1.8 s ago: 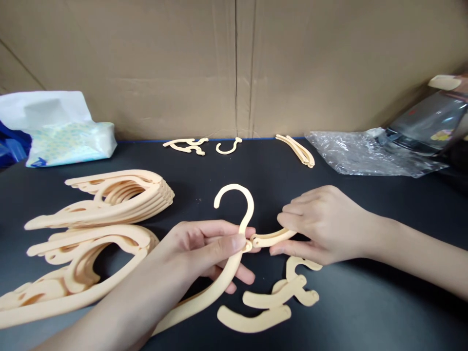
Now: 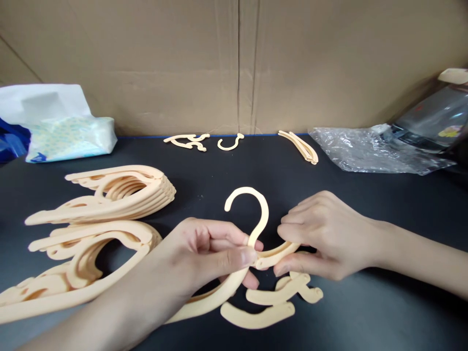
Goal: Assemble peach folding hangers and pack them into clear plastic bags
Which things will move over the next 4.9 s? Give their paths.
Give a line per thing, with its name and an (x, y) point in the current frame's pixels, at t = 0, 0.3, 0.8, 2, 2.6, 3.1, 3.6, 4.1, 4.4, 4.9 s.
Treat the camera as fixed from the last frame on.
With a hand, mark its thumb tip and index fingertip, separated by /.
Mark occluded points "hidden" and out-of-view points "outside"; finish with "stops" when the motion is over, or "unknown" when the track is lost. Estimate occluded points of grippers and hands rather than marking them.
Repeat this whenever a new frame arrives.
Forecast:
peach folding hanger: (253, 258) (251, 249) (268, 179) (292, 180) (293, 178) (293, 178) (299, 187) (304, 190) (305, 190) (302, 196)
peach hanger end piece: (279, 293) (279, 293) (279, 293) (279, 293) (276, 250) (254, 257) (229, 237) (233, 240) (235, 240) hidden
left hand: (266, 253)/(262, 268) (262, 244)/(261, 255) (251, 233)/(248, 210) (265, 273)/(269, 239) (254, 261)/(264, 262) (250, 256)/(252, 265) (242, 236)/(226, 254) (250, 240)/(228, 258) (250, 238)/(231, 258) (253, 247)/(233, 269)
right hand: (273, 270)/(303, 251) (269, 259)/(304, 248) (283, 190)/(302, 199) (302, 192)/(319, 191) (311, 240)/(310, 241) (267, 245)/(277, 249) (272, 221)/(267, 220) (273, 232)/(270, 233) (273, 232)/(275, 234) (273, 236)/(276, 239)

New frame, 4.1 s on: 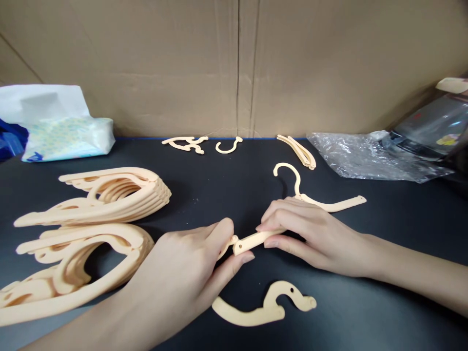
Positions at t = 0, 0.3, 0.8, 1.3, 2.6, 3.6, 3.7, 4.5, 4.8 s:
peach folding hanger: (298, 198) (300, 198) (296, 204) (296, 199) (290, 216) (267, 221) (265, 221) (245, 228) (243, 233)
peach hanger end piece: (225, 248) (227, 248) hidden hidden (204, 244) (203, 214) (199, 213) (218, 187) (214, 187)
left hand: (243, 248)/(220, 266) (243, 245)/(223, 266) (245, 255)/(225, 277) (233, 253)/(233, 266) (223, 276)/(236, 242) (206, 238)/(228, 228) (198, 240)/(222, 224) (223, 252)/(241, 226) (232, 249)/(245, 232)
right hand: (267, 240)/(265, 241) (267, 240)/(270, 242) (267, 244)/(270, 247) (266, 246)/(266, 236) (297, 224)/(289, 229) (270, 224)/(271, 211) (270, 226)/(269, 218) (270, 261)/(244, 236) (275, 317)/(281, 273)

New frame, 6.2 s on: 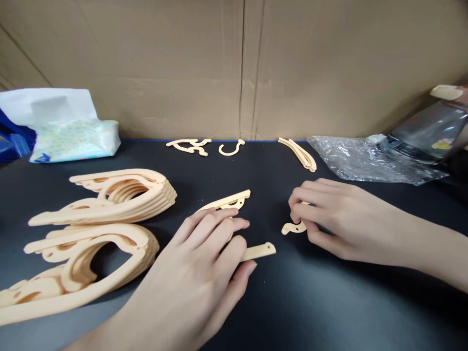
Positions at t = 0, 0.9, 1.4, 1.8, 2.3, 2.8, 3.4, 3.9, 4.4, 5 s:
peach folding hanger: (219, 210) (198, 226) (203, 224) (204, 222) (204, 222) (210, 223) (210, 219) (211, 224) (266, 243) (262, 239)
peach hanger end piece: (235, 204) (240, 200) (244, 195) (241, 191) (239, 189) (239, 187) (240, 185) (230, 185) (208, 198) (209, 198)
peach hanger end piece: (302, 225) (309, 243) (311, 246) (311, 245) (311, 251) (317, 276) (335, 279) (325, 249) (308, 208) (297, 225)
left hand: (250, 250)/(247, 256) (266, 250)/(270, 259) (273, 252)/(275, 260) (273, 254)/(274, 266) (266, 261)/(270, 279) (263, 275)/(278, 288) (285, 265)/(284, 277) (272, 261)/(284, 264) (257, 246)/(272, 248) (259, 242)/(272, 225)
right hand: (305, 221)/(300, 229) (291, 245)/(294, 250) (290, 249)/(295, 254) (288, 248)/(294, 253) (286, 262)/(290, 268) (289, 281)/(296, 277) (288, 286)/(293, 277) (302, 270)/(302, 261) (323, 229)/(322, 241) (314, 247)/(295, 237)

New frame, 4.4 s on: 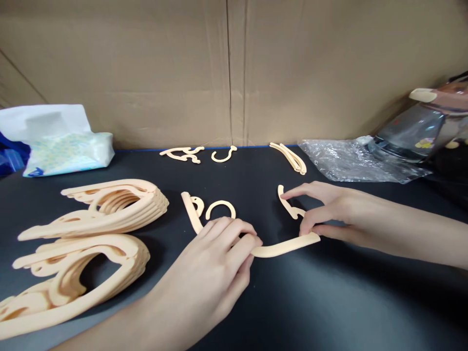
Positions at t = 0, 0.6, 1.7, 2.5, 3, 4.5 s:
peach folding hanger: (256, 249) (251, 245) (273, 242) (270, 236) (266, 235) (264, 256)
peach hanger end piece: (295, 212) (284, 229) hidden hidden hidden hidden
left hand: (246, 252)/(262, 253) (249, 248)/(260, 230) (242, 244)/(260, 226) (253, 255)/(260, 243) (254, 251)/(255, 254) (269, 277)/(273, 239)
right hand: (310, 231)/(311, 244) (301, 250)/(283, 241) (287, 241)/(270, 227) (278, 267)/(260, 239) (278, 275)/(260, 245) (263, 273)/(268, 265)

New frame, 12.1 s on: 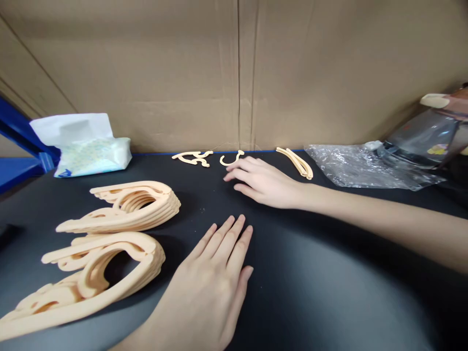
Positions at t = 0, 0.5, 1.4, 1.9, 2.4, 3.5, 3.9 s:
peach hanger hook: (231, 160) (234, 156) (259, 170) (288, 265) (293, 256) (293, 256) (286, 241)
pair of peach hanger end pieces: (195, 158) (193, 162) (219, 184) (273, 294) stops
pair of curved peach hanger arms: (297, 161) (297, 161) (297, 161) (297, 161) (279, 169) (263, 218) (262, 217)
left hand: (245, 267)/(252, 231) (241, 268)/(250, 232) (245, 279)/(260, 247) (246, 284)/(271, 247) (249, 310)/(273, 245) (246, 283)/(273, 278) (239, 257)/(249, 242)
right hand: (234, 187)/(226, 182) (210, 188)/(205, 172) (232, 196)/(222, 180) (288, 242)/(261, 222) (289, 177)/(279, 169) (304, 257)/(283, 257) (308, 244)/(303, 252)

